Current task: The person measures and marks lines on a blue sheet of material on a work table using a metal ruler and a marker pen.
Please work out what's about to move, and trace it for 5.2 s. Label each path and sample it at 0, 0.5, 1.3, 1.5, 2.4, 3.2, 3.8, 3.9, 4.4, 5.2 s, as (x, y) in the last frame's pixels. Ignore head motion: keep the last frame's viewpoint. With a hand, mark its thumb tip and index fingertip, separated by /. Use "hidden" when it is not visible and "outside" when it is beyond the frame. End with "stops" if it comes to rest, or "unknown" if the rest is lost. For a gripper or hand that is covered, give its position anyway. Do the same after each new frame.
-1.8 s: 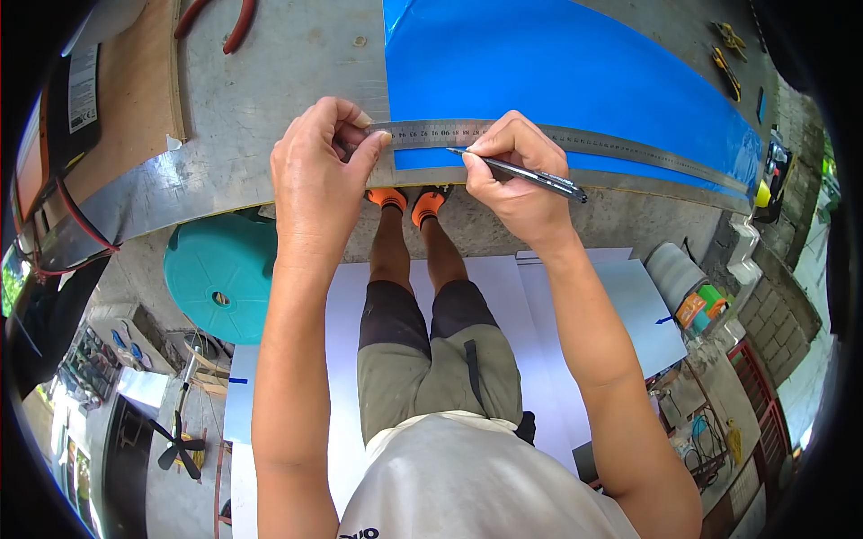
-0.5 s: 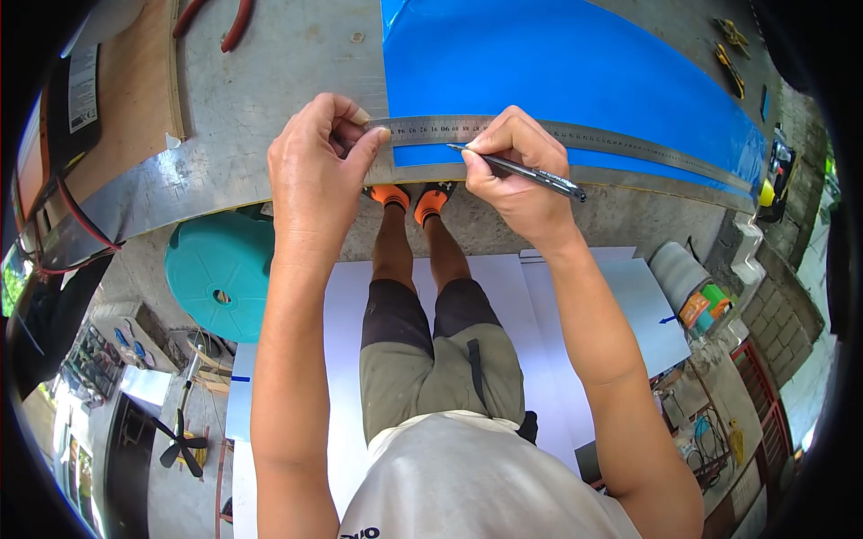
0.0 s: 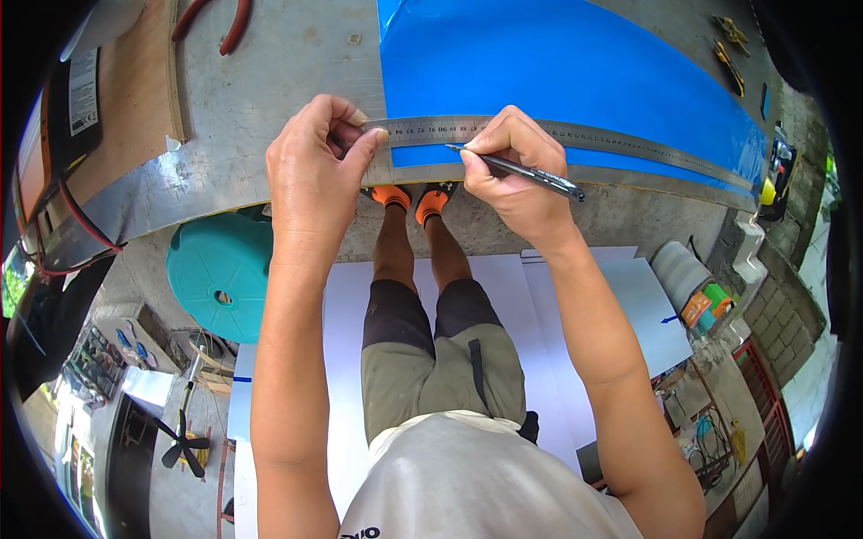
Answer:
black marker pen: (518, 168) (517, 169) (518, 170) (518, 170) (532, 181) (530, 180) (533, 178) (533, 177) (541, 175) (516, 168)

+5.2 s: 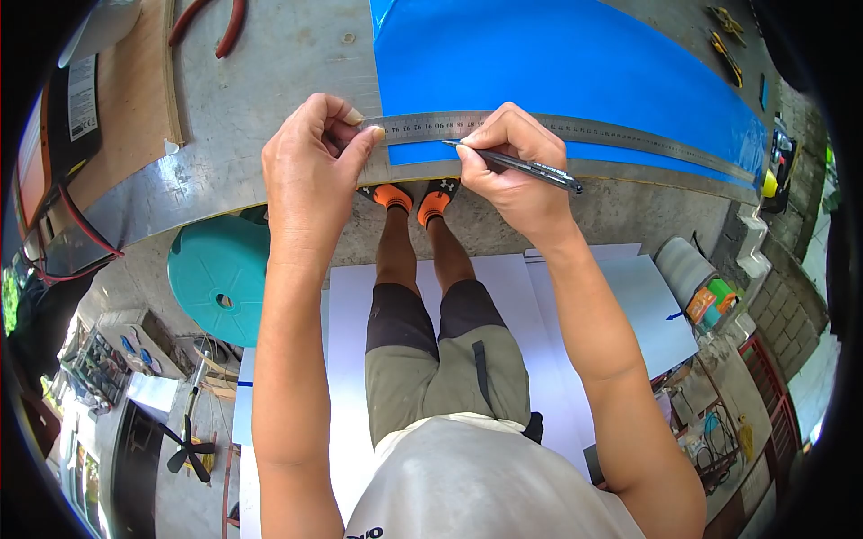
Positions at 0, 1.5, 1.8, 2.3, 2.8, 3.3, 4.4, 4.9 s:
long steel ruler: (580, 131) (575, 129) (573, 129) (568, 128) (563, 128) (560, 127) stops
black marker pen: (514, 163) (512, 164) (508, 167) (500, 161) (497, 163) (498, 163) (487, 159) (485, 160)
right hand: (460, 149)/(476, 147) (458, 148)/(474, 148) (453, 151)/(467, 149) (445, 148)/(459, 147) (443, 148)/(457, 147) (444, 149)/(458, 148) (431, 149)/(445, 147) (430, 149)/(442, 145)

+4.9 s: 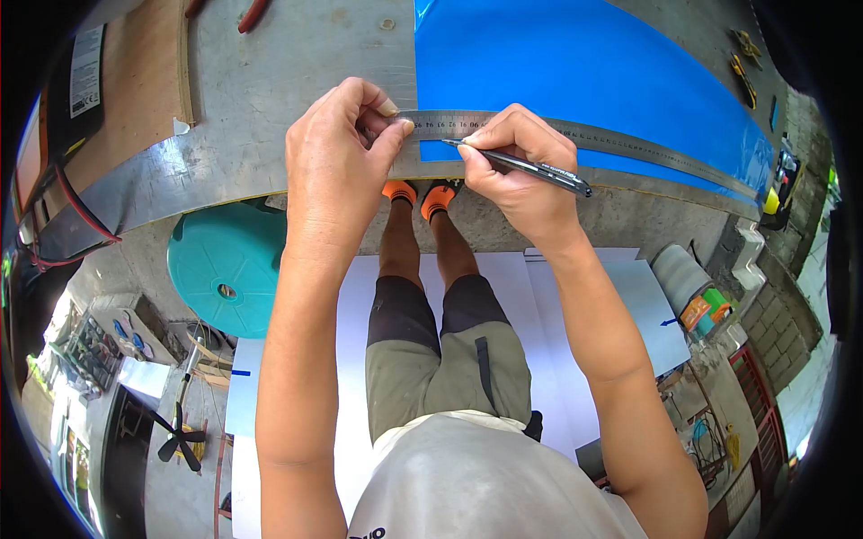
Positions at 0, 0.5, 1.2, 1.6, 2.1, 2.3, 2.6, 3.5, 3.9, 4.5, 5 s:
long steel ruler: (591, 137) (589, 138) (595, 138) (618, 143) (671, 165) (672, 165) (679, 172) (613, 480) (704, 366) (749, 298) (758, 244)
black marker pen: (519, 164) (519, 166) (518, 165) (567, 150) (608, 136) (592, 121) (588, 133) (624, 406) (642, 399) (679, 369) (735, 330)
left hand: (399, 124)/(381, 119) (400, 129)/(382, 121) (400, 130)/(382, 121) (399, 124)/(380, 119) (397, 151)/(379, 112) (397, 144)/(378, 105) (386, 137)/(380, 116) unknown
right hand: (464, 147)/(476, 145) (463, 148)/(477, 145) (463, 150)/(477, 146) (511, 138)/(517, 136) (615, 152)/(619, 121) (599, 149)/(607, 122) (601, 141)/(609, 131) (612, 405)/(609, 404) (635, 403)/(633, 402) (677, 368)/(674, 366) (736, 318)/(731, 318)

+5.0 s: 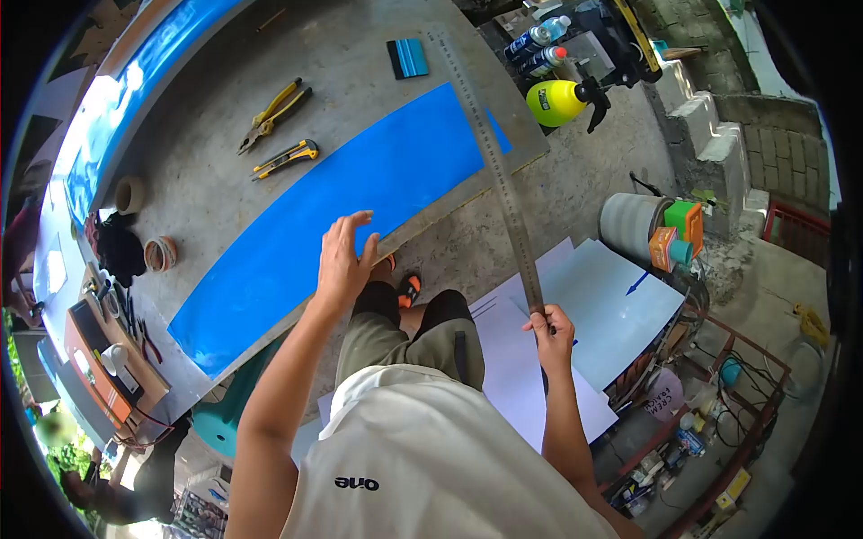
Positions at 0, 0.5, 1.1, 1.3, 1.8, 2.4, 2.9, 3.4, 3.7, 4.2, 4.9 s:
long steel ruler: (510, 202) (483, 173) (421, 171) (417, 167) (422, 161) (422, 160) (420, 158) (420, 157) (420, 157) (421, 167) (420, 158)
black marker pen: (547, 323) (533, 257) (485, 238) (479, 233) (483, 229) (477, 226) (479, 221) stops
left hand: (374, 237)/(366, 214) (378, 213)/(368, 176) (409, 172)/(390, 129) (420, 163)/(397, 120) stops
right hand: (530, 313)/(529, 316) (515, 248)/(514, 253) (469, 232)/(471, 237) (463, 225)/(465, 230) (466, 224)/(465, 229) (463, 223)/(465, 228) stops

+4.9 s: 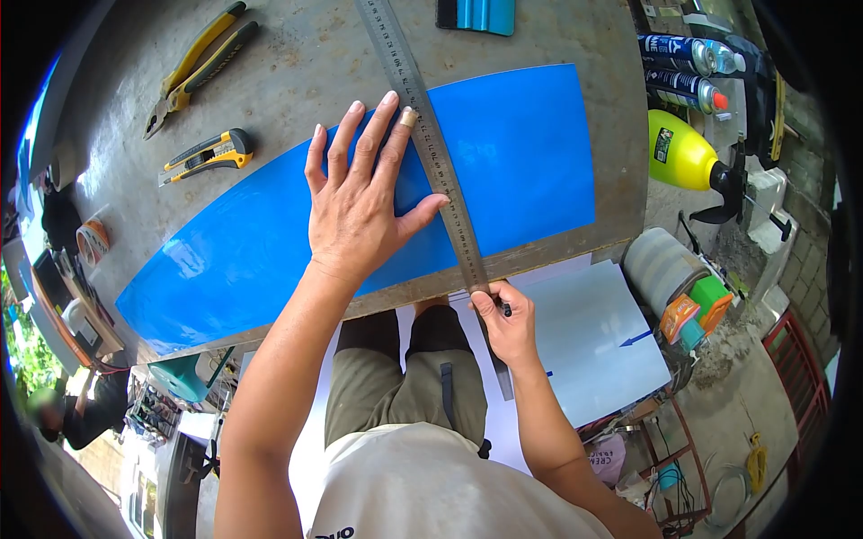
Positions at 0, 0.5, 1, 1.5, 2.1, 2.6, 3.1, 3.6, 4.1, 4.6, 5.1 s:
long steel ruler: (442, 182) (441, 179) (437, 165) (436, 162) (434, 159) stops
black marker pen: (504, 306) (537, 325) (530, 207) (504, 166) (501, 164) (498, 163) (499, 163) (499, 163) (517, 145) (498, 141) (501, 140)
right hand: (471, 292)/(472, 295) (517, 290)/(512, 289) (484, 175)/(485, 158) (459, 138)/(468, 138) (450, 134)/(465, 134) (449, 133)/(463, 132) (446, 133)/(463, 133) (446, 134)/(463, 132) (466, 113)/(477, 110) (450, 115)/(460, 112) (445, 116)/(459, 113)

